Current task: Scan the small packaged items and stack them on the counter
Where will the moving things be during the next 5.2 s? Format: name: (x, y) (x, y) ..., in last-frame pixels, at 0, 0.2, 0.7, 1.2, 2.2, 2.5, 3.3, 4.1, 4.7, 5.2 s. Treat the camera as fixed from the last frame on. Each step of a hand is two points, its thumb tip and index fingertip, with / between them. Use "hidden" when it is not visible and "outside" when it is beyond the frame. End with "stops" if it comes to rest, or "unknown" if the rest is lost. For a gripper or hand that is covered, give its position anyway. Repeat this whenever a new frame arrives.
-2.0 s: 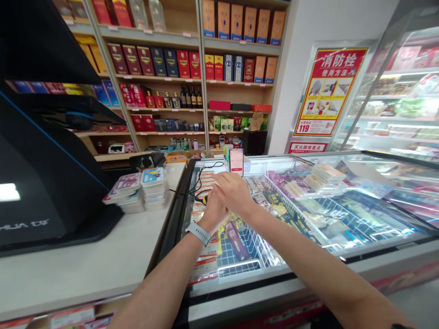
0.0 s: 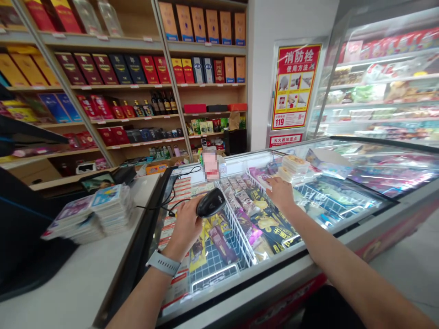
small clear pack with purple label: hidden (270, 181) (258, 179) (258, 183) (256, 187) (256, 188) (253, 176) (237, 177) stops
right hand: (269, 188)/(267, 181) (267, 183)/(266, 178) (264, 183)/(265, 182) (264, 183)/(263, 179) (261, 190)/(260, 182) (262, 188)/(262, 182) (259, 179)/(261, 178) (243, 182)/(245, 179) stops

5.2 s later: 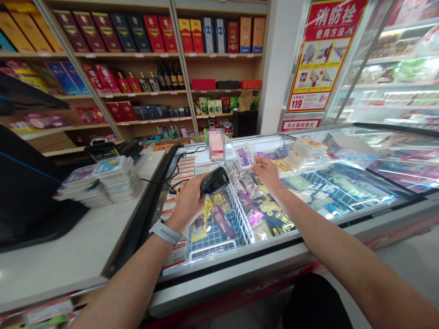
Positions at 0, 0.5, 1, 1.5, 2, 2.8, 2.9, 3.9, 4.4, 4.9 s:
small clear pack with purple label: (244, 157) (244, 157) (244, 158) (243, 158) (243, 158) (243, 158) (243, 158) (206, 159) (95, 214) (90, 219)
right hand: (251, 163)/(251, 161) (252, 164)/(251, 161) (252, 165)/(251, 161) (252, 165)/(251, 161) (252, 165)/(251, 162) (251, 165)/(251, 162) (251, 164)/(251, 162) (211, 169)/(217, 166) (110, 218)/(98, 222) (93, 227)/(74, 233)

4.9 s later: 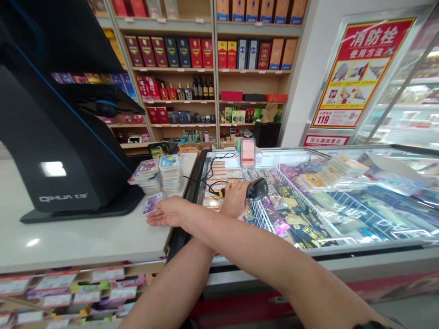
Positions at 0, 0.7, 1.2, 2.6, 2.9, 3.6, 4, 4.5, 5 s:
black handheld barcode scanner: (257, 189) (255, 189) (247, 193) (254, 188) stops
small clear pack with yellow label: (312, 180) (312, 180) (312, 180) (306, 178) (302, 179) (297, 174) (293, 174) (304, 181) (293, 183)
right hand: (154, 209)/(142, 212) (172, 207)/(167, 195) (255, 179)/(250, 174) (306, 188)/(306, 181) (305, 186)/(304, 179) (307, 177)/(306, 174) (303, 179)/(304, 175) (311, 173)/(312, 166) (295, 185)/(290, 175)

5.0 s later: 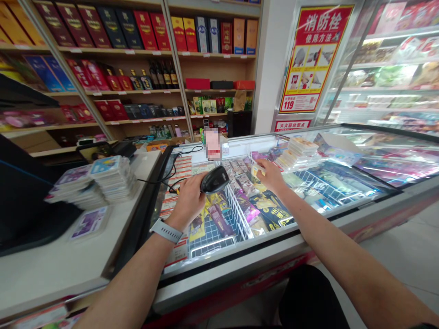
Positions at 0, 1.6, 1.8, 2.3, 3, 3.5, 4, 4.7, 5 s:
small clear pack with yellow label: (258, 170) (256, 168) (254, 167) (253, 164) (251, 162) stops
right hand: (259, 171)/(254, 162) (264, 167)/(261, 167) stops

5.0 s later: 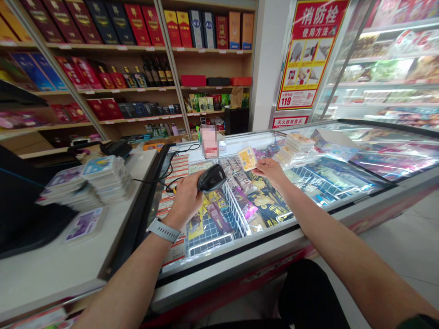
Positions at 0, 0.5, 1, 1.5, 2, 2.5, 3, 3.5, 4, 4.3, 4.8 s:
small clear pack with yellow label: (247, 159) (247, 159) (247, 160) (247, 161) (226, 148) hidden hidden hidden (81, 225) stops
right hand: (253, 165)/(256, 164) (253, 165)/(256, 164) (252, 165)/(256, 164) (252, 165)/(254, 166) (234, 153)/(237, 153) (60, 221)/(63, 222) (51, 250)/(58, 258) (56, 241)/(59, 245) (192, 179)/(190, 179) (233, 167)/(228, 168) (259, 166)/(263, 161)

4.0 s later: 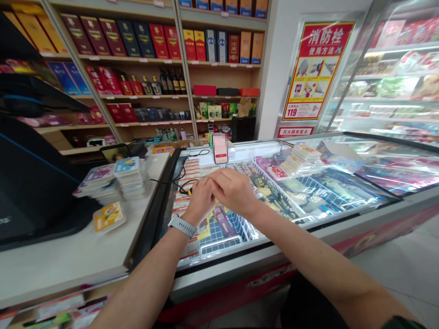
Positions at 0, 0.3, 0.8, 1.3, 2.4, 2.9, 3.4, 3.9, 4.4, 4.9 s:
small clear pack with pink-red label: (278, 171) (278, 171) (277, 171) (276, 170) (271, 173) (267, 174) (264, 172) (263, 171) (272, 169) (268, 171)
right hand: (211, 181)/(208, 181) (246, 173)/(241, 173) (267, 173)/(271, 169) (270, 177)/(278, 176) (270, 178)/(274, 174) (265, 180)/(269, 173) (268, 171)/(267, 174) (268, 177)/(268, 175) (277, 166)/(277, 161) (270, 176)/(272, 169)

